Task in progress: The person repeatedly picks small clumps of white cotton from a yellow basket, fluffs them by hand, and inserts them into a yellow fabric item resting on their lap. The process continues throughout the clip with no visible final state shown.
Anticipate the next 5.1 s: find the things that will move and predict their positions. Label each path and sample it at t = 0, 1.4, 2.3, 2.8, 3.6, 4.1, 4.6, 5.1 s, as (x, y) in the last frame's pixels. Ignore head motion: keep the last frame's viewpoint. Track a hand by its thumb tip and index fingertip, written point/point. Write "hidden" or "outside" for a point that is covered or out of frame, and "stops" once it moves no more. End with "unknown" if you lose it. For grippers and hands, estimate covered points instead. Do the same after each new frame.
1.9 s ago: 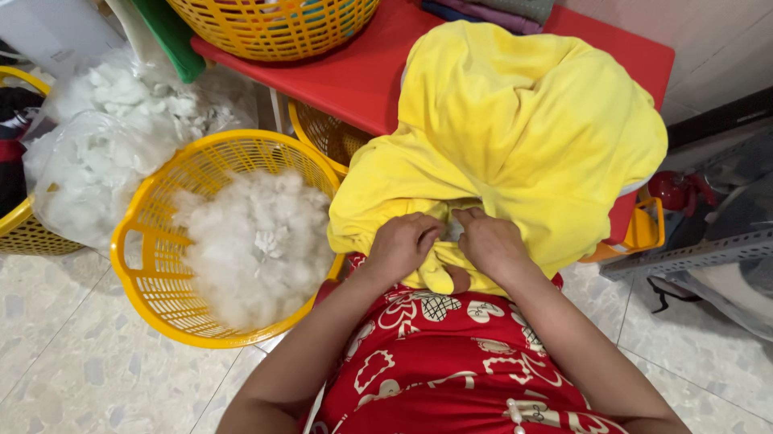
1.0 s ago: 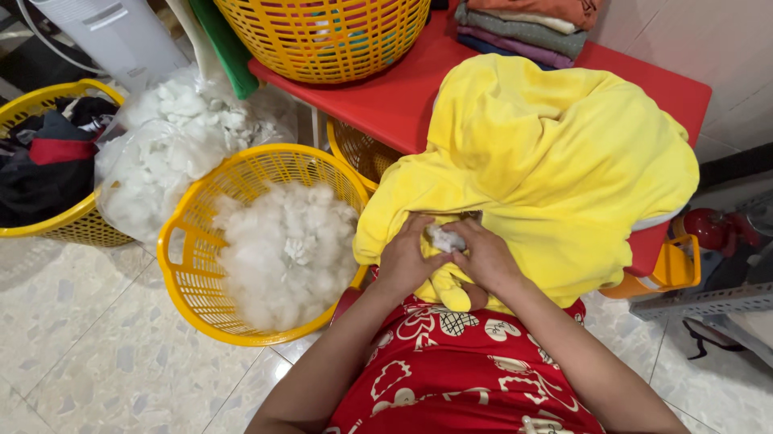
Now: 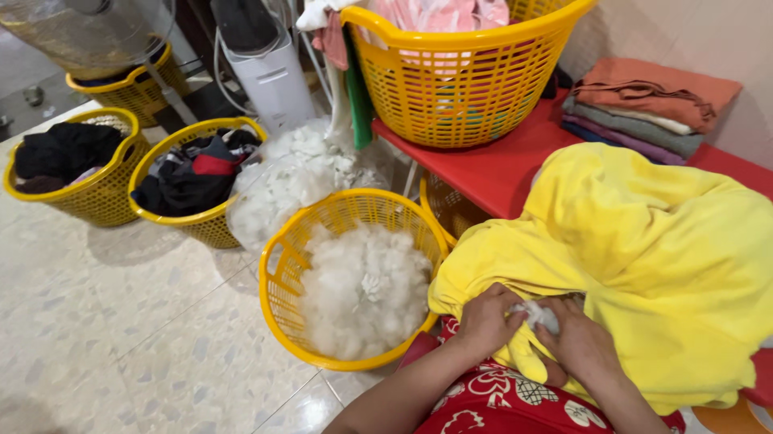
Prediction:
yellow plush toy cover: (622, 268) (644, 271) (636, 269) stops
white cotton clump: (536, 315) (541, 309) (522, 303) (518, 289) (530, 301) (543, 297) (535, 301) (481, 263)
left hand: (524, 313)/(521, 302) (527, 307)/(524, 295) (514, 300)/(516, 287) (502, 271)/(509, 262) (532, 298)/(531, 293) (528, 302)/(536, 287) (530, 306)/(527, 298) (482, 257)/(481, 257)
right hand: (537, 326)/(542, 302) (544, 329)/(557, 293) (525, 315)/(527, 297) (537, 310)/(537, 303) (544, 309)/(545, 299) (559, 301)/(558, 285) (542, 317)/(544, 288) (549, 310)/(549, 305)

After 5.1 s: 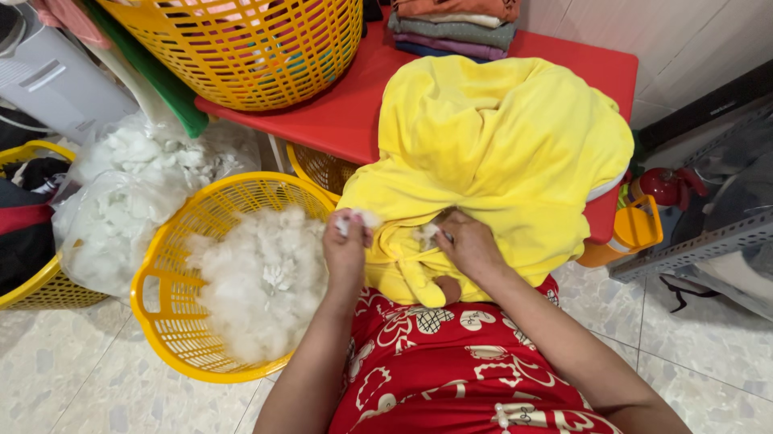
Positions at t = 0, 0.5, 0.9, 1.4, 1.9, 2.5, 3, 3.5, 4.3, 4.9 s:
yellow plush toy cover: (486, 174) (479, 173) (470, 167) (483, 179) (478, 174) stops
white cotton clump: (359, 221) (281, 244) hidden hidden hidden hidden hidden hidden hidden hidden
white cotton clump: hidden hidden hidden (432, 236) (414, 240) (437, 226) (419, 232) (440, 234) (440, 230) (424, 228)
left hand: (357, 215)/(357, 214) (284, 238)/(283, 230) (260, 249)/(254, 255) (416, 253)/(415, 236) (421, 253)/(412, 228) (382, 232)/(381, 230) (422, 241)/(414, 219) (360, 214)/(356, 209) (334, 223)/(335, 215) (419, 236)/(412, 227)
right hand: (433, 237)/(433, 232) (419, 252)/(413, 230) (421, 252)/(421, 243) (438, 251)/(431, 215) (423, 240)/(421, 226) (439, 226)/(438, 220) (426, 246)/(432, 217) (430, 241)/(434, 234) (442, 233)/(440, 219) (438, 231)/(436, 212)

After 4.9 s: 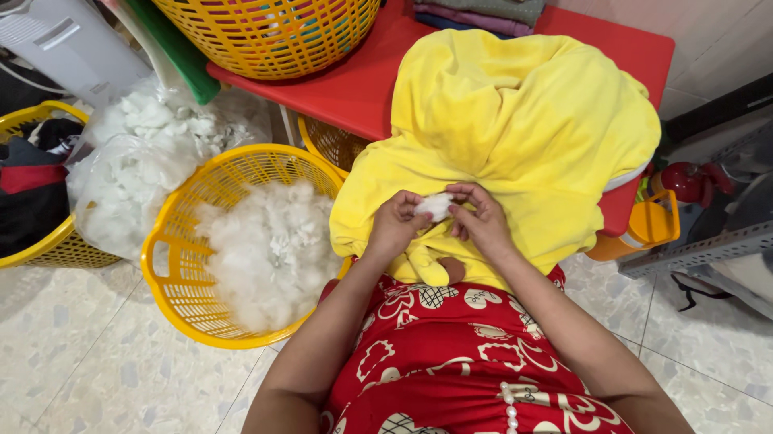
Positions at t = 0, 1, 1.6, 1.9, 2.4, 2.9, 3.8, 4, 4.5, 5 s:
yellow plush toy cover: (498, 152) (498, 152) (498, 152) (498, 152) (498, 152) (498, 152) (491, 152) (499, 150) (477, 147) (492, 142)
white cotton clump: (436, 206) (441, 201) (458, 200) (437, 205) (427, 209) (448, 208) (306, 196) hidden hidden hidden
left hand: (431, 215)/(424, 205) (437, 211)/(438, 202) (363, 186)/(362, 185) (423, 209)/(425, 201) (423, 209)/(423, 203) (452, 223)/(443, 189) (315, 194)/(308, 185) (317, 228)/(281, 205) (432, 235)/(434, 231) (442, 266)/(444, 263)
right hand: (450, 210)/(450, 191) (452, 207)/(451, 195) (465, 205)/(460, 199) (459, 203)/(452, 197) (441, 217)/(435, 216) (464, 196)/(447, 196) (437, 230)/(434, 214) (448, 229)/(442, 211) (451, 250)/(460, 246) (445, 241)/(444, 226)

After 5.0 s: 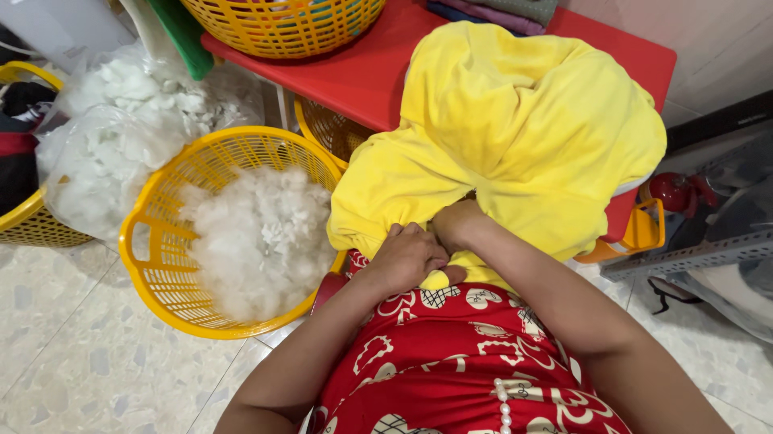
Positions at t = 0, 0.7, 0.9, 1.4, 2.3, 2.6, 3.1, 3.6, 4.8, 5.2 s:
yellow plush toy cover: (502, 145) (496, 147) (501, 148) (505, 152) (515, 155) stops
white cotton clump: hidden hidden hidden (424, 203) (417, 213) (422, 217) (402, 210) (439, 217) (428, 202) (428, 207)
left hand: (443, 268)/(444, 265) (445, 252)/(426, 213) (442, 244)/(420, 203) (427, 246)/(407, 192) (414, 232)/(409, 208) (428, 232)/(416, 207) (387, 207)/(389, 202) (285, 226)/(254, 225) (421, 208)/(421, 201) (419, 212)/(421, 205)
right hand: (444, 241)/(443, 226) (456, 245)/(454, 208) (445, 232)/(441, 207) (424, 218)/(421, 199) (434, 212)/(424, 196) (429, 216)/(417, 210) (421, 210)/(411, 203) (433, 216)/(423, 211) (436, 211)/(429, 192) (438, 207)/(435, 204)

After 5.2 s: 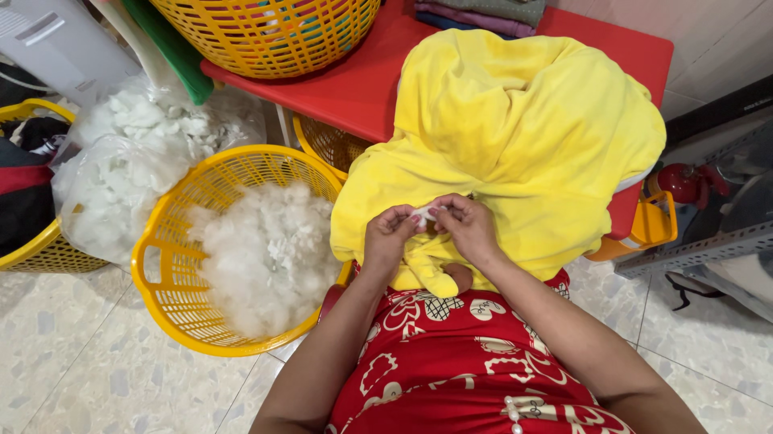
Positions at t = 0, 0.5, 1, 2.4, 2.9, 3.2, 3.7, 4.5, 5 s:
yellow plush toy cover: (502, 156) (502, 156) (502, 156) (478, 152) (497, 153) (494, 157) (493, 158) (500, 159) (502, 157)
left hand: (416, 219)/(418, 212) (407, 213)/(406, 207) (420, 222)/(418, 205) (338, 278)/(339, 270) (429, 222)/(435, 205) (415, 196)/(409, 162) (412, 204)/(392, 162) (422, 218)/(416, 195) (422, 227)/(422, 205)
right hand: (434, 213)/(431, 210) (450, 201)/(450, 192) (425, 224)/(420, 197) (437, 229)/(444, 228) (458, 215)/(446, 166) (459, 208)/(450, 174) (443, 218)/(438, 192) (424, 247)/(420, 235) (433, 220)/(435, 210)

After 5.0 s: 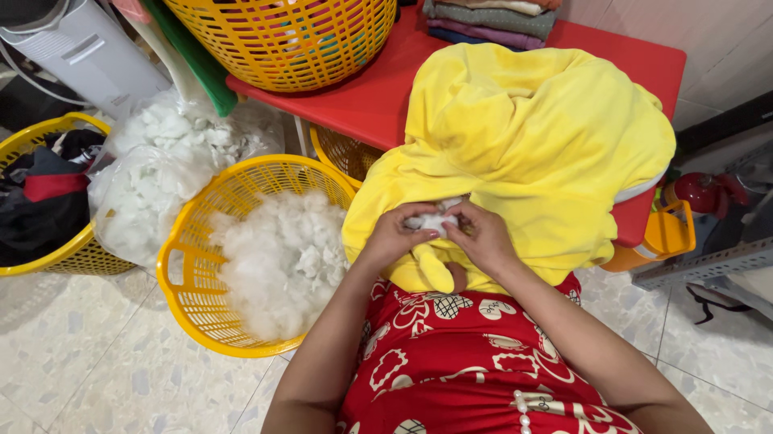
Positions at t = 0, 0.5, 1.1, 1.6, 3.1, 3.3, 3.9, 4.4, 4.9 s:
white cotton clump: (432, 222) (440, 222) (474, 207) (442, 213) (462, 202) (447, 214) (496, 193) (427, 222) (289, 212)
left hand: (434, 233)/(435, 212) (440, 231)/(432, 215) (393, 199)/(391, 197) (448, 224)/(442, 210) (426, 224)/(425, 192) (432, 228)/(426, 198) (396, 202)/(390, 182) (436, 225)/(434, 205) (304, 210)/(294, 204)
right hand: (445, 226)/(447, 216) (449, 225)/(447, 208) (477, 207)/(478, 198) (458, 222)/(455, 202) (485, 196)/(483, 187) (462, 207)/(457, 197) (487, 198)/(485, 188) (422, 249)/(435, 180) (441, 235)/(436, 217)

